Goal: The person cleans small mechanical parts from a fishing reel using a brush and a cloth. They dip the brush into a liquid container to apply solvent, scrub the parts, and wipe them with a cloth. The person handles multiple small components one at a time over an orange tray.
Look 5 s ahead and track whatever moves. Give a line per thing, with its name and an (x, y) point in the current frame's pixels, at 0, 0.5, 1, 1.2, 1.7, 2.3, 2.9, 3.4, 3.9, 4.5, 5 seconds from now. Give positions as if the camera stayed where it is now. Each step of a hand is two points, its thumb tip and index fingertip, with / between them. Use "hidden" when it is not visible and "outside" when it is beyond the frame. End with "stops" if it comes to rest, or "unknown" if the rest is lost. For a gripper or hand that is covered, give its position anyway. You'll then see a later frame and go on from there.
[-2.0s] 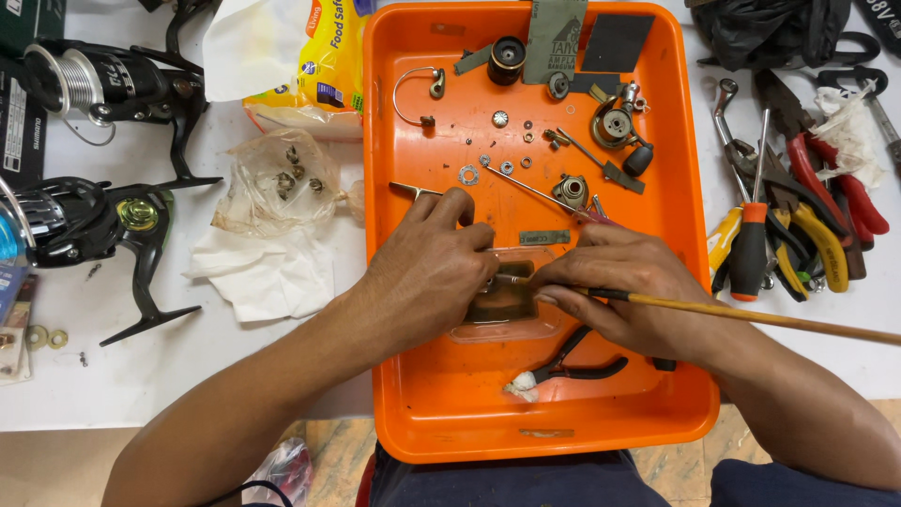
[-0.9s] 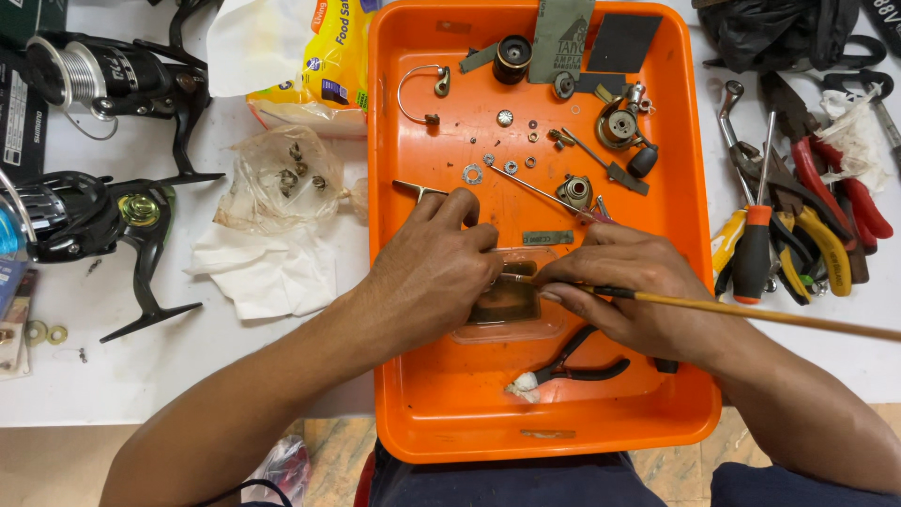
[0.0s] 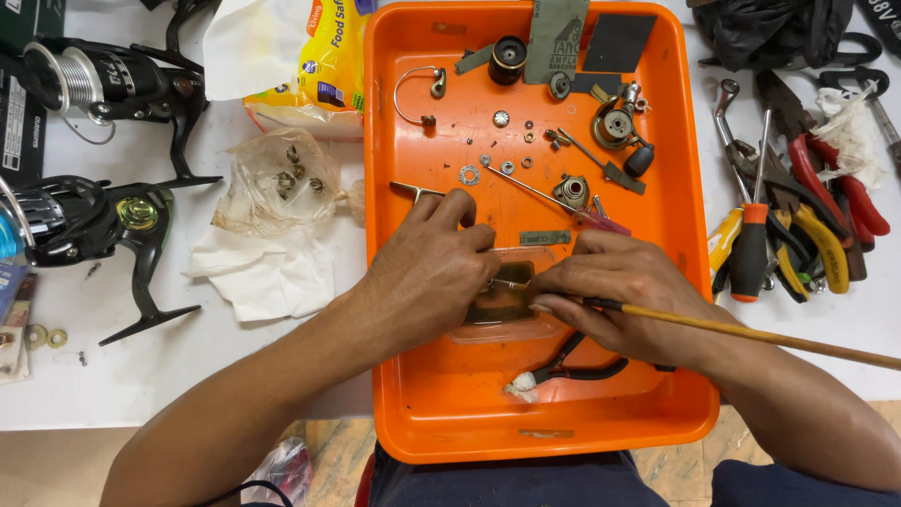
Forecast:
long wooden-handled paintbrush: (700, 324) (701, 319) (702, 323) (703, 312) (702, 300) (701, 302) (702, 296) (703, 300) (704, 310) (705, 309) (704, 328)

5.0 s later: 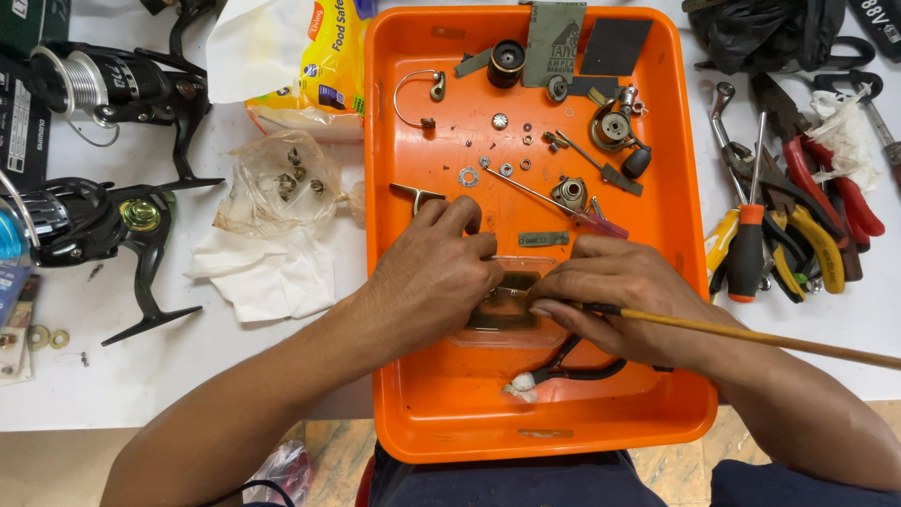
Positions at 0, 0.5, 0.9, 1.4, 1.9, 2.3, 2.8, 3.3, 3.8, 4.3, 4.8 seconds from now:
long wooden-handled paintbrush: (700, 327) (701, 311) (703, 307) (703, 322) (704, 312) (701, 310) (700, 318) (698, 321) (701, 319) stops

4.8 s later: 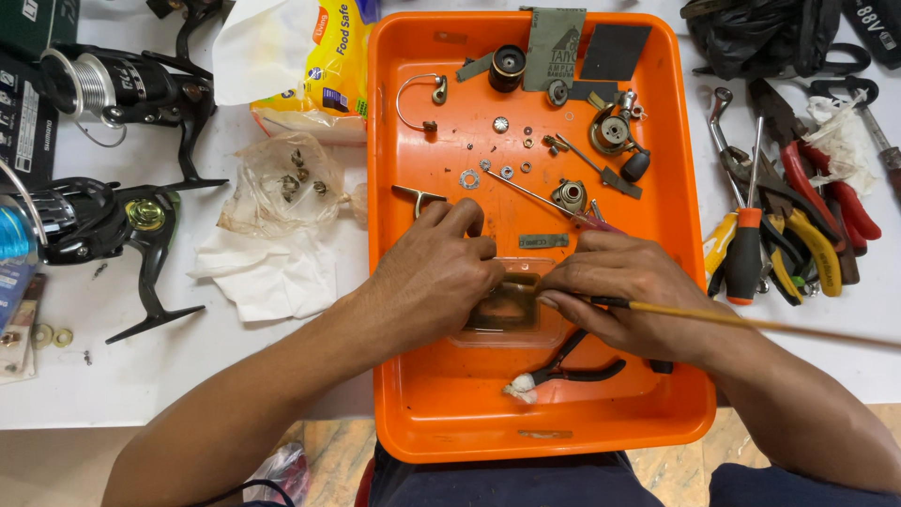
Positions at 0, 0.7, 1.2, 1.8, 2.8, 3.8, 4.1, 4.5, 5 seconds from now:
long wooden-handled paintbrush: (700, 315) (701, 304) (698, 311) (699, 310) (699, 355) (698, 351) (696, 330) stops
right hand: (543, 299)/(538, 291) (545, 294)/(544, 296) (551, 295)/(547, 295) (546, 293)/(541, 293) (548, 321)/(543, 317) (553, 312)/(544, 311) (561, 307)/(548, 303) (547, 304)/(541, 306) (550, 301)/(549, 303)

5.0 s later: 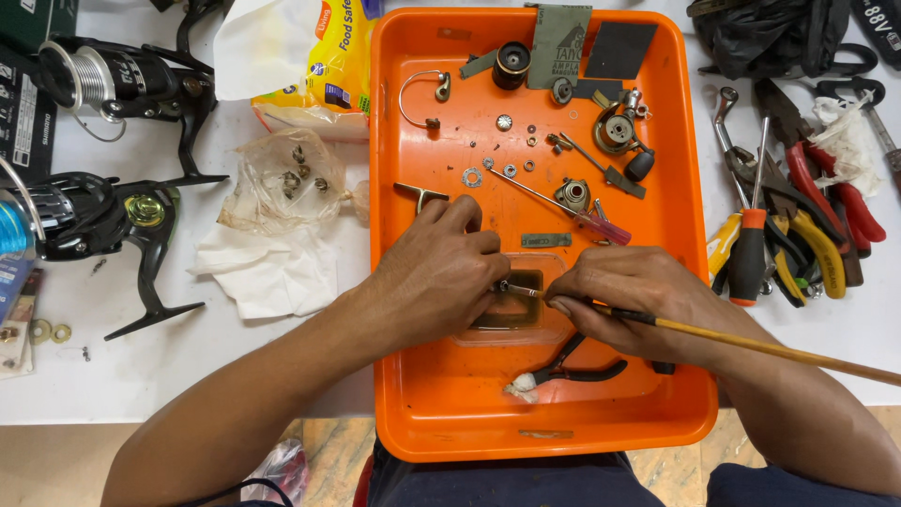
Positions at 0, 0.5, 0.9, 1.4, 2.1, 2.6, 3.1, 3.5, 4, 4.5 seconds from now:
long wooden-handled paintbrush: (703, 332) (699, 341) (701, 367) (703, 338) (704, 335) (703, 325) (705, 329) (704, 329) (705, 349) (704, 330)

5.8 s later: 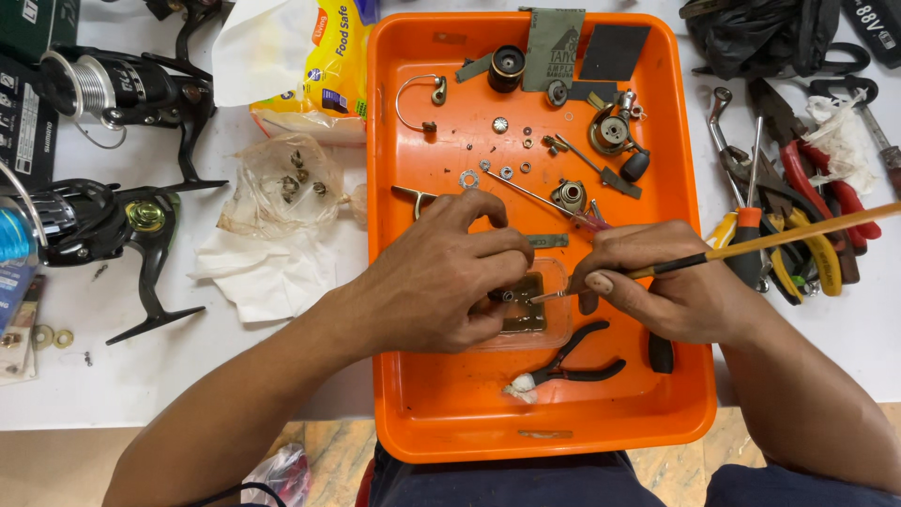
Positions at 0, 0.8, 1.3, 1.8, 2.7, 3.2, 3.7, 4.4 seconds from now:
long wooden-handled paintbrush: (718, 253) (715, 370) (715, 381) (725, 359) (709, 335) (702, 334) (699, 335) (694, 332)
small round metal reel part: (504, 296) (526, 316) (537, 319) (541, 315) (514, 297) (502, 288) (494, 291) hidden
left hand: (503, 297)/(509, 284) (547, 334)/(535, 295) (550, 324)/(529, 304) (554, 320)/(535, 301) (500, 291)/(488, 290) (493, 275)/(476, 279) (483, 271)/(482, 274) (476, 265)/(472, 276)
right hand: (587, 278)/(574, 293) (541, 322)/(539, 305) (541, 327)/(549, 312) (558, 314)/(550, 307) (551, 322)/(539, 310) (548, 303)/(539, 297) (541, 306)/(525, 295) (539, 308)/(526, 299)

